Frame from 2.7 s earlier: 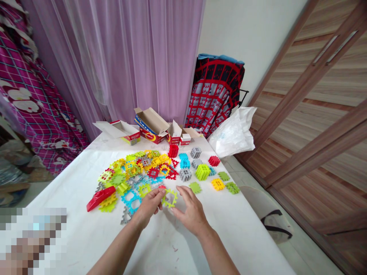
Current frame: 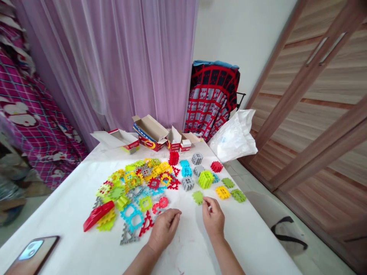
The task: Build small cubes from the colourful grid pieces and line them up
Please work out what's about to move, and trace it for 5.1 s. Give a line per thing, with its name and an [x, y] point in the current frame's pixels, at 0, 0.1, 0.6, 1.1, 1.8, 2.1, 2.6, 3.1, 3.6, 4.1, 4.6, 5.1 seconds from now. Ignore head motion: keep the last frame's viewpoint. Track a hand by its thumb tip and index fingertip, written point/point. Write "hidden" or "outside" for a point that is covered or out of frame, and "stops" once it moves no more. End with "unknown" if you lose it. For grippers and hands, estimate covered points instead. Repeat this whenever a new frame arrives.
lime square frame piece: [146, 203] [146, 203] [147, 200] [179, 212] [215, 211] [215, 209] [212, 196] stops
left hand: [178, 215]/[183, 216] [176, 214]/[181, 214] [144, 210]/[146, 201] [172, 210]/[175, 210] [181, 220]/[184, 214] [181, 220]/[184, 214] [181, 220]/[185, 215] [182, 221]/[185, 215] [181, 220]/[185, 215] [181, 220]/[185, 215] [180, 218]/[182, 214] [179, 217]/[179, 212]
right hand: [205, 202]/[202, 200] [203, 205]/[200, 203] [201, 206]/[197, 204] [190, 210]/[189, 201] [223, 213]/[224, 207] [219, 219]/[220, 210] [213, 203]/[217, 199] [213, 203]/[217, 196] [198, 203]/[203, 198] [201, 205]/[205, 198] [207, 203]/[210, 196] [198, 206]/[201, 200]

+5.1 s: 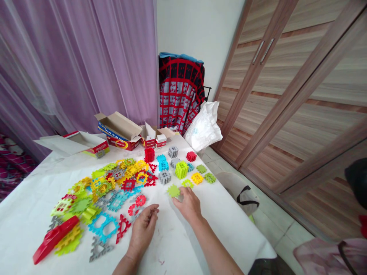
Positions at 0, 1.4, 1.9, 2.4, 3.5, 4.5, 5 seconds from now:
green round gear piece: [174, 192] [204, 173] [204, 174] [171, 192] stops
left hand: [157, 212]/[158, 207] [158, 211]/[160, 208] [157, 211]/[160, 208] [155, 211]/[157, 204] [155, 211]/[158, 206] [118, 230]/[125, 225] [85, 222]/[97, 210]
right hand: [176, 197]/[178, 190] [202, 171]/[205, 169] [202, 171]/[205, 169] [174, 197]/[177, 191] [185, 192]/[184, 191] stops

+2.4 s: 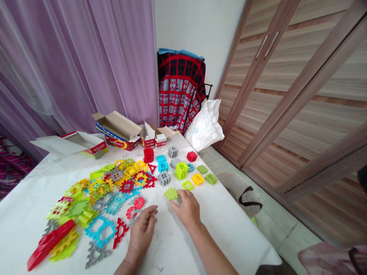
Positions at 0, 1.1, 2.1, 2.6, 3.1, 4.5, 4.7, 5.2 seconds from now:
solid lime square piece: hidden hidden hidden hidden hidden [103, 203] [123, 208] [145, 206]
left hand: [154, 215]/[156, 208] [154, 215]/[157, 209] [114, 236]/[122, 231] [81, 227]/[93, 214] [102, 208]/[103, 203] [98, 210]/[104, 208] [114, 219]/[122, 217] [142, 214]/[141, 210]
right hand: [174, 200]/[177, 193] [185, 195]/[184, 193] [187, 194]/[185, 191] [187, 195]/[186, 192] [187, 195]/[185, 193] [189, 194]/[186, 191] [176, 200]/[172, 198] [154, 214]/[154, 201]

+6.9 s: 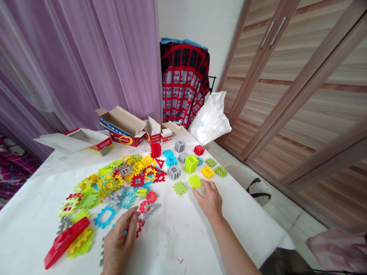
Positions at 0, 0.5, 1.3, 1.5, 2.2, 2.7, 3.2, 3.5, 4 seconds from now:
solid lime square piece: [195, 182] [186, 193] [192, 189] [183, 192] [168, 196] stops
right hand: [196, 188]/[200, 180] [189, 200]/[191, 190] [193, 195]/[196, 187] [185, 199]/[187, 189] [168, 204]/[173, 194] [165, 204]/[171, 194] [191, 193]/[188, 190] [179, 197]/[184, 186] [182, 197]/[184, 190]

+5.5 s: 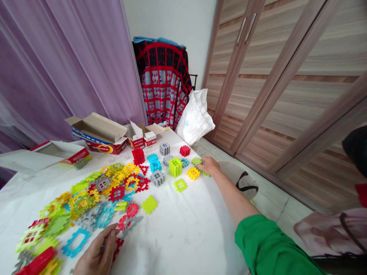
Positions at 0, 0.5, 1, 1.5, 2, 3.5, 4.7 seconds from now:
green round gear piece: [201, 167] [201, 167] [199, 158] [151, 202] [151, 204] [160, 196] [160, 196]
long red plastic piece: [36, 264] [36, 264] [36, 264] [36, 264] [36, 264] [36, 264] [58, 245]
left hand: [114, 237]/[115, 230] [115, 236]/[116, 229] [115, 236]/[116, 228] [115, 236]/[118, 229] [114, 236]/[119, 229] [114, 235]/[118, 229] [69, 251]/[49, 239]
right hand: [197, 165]/[200, 162] [198, 165]/[201, 164] [200, 161]/[203, 159] [153, 211]/[157, 201] [151, 214]/[158, 203] [180, 192]/[186, 186] [181, 193]/[181, 187]

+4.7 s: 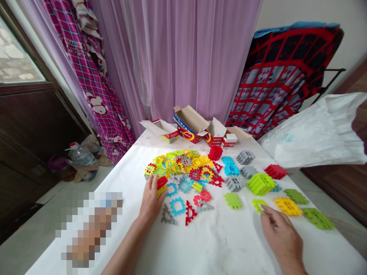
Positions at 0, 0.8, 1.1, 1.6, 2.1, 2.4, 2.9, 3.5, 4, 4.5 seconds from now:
green round gear piece: [233, 200] [233, 200] [233, 200] [233, 200] [233, 200] [233, 200] [232, 198] [231, 197] [232, 200] [312, 196]
solid lime square piece: hidden [159, 186] [156, 181] [206, 196] [217, 202] [216, 202] [206, 198] stops
long red plastic piece: [162, 182] [164, 171] stops
left hand: [165, 189]/[157, 175] [166, 194]/[164, 188] [161, 185]/[160, 186] [206, 196]/[199, 195] [215, 201]/[207, 200] [214, 199]/[206, 200] [204, 195]/[198, 192] stops
right hand: [265, 213]/[261, 206] [263, 213]/[257, 206] [263, 212]/[257, 207] [232, 213]/[230, 202] [219, 213]/[225, 200] [220, 213]/[225, 201] [238, 206]/[241, 199] [233, 204]/[237, 200] [238, 208]/[241, 201] [313, 203]/[325, 203]

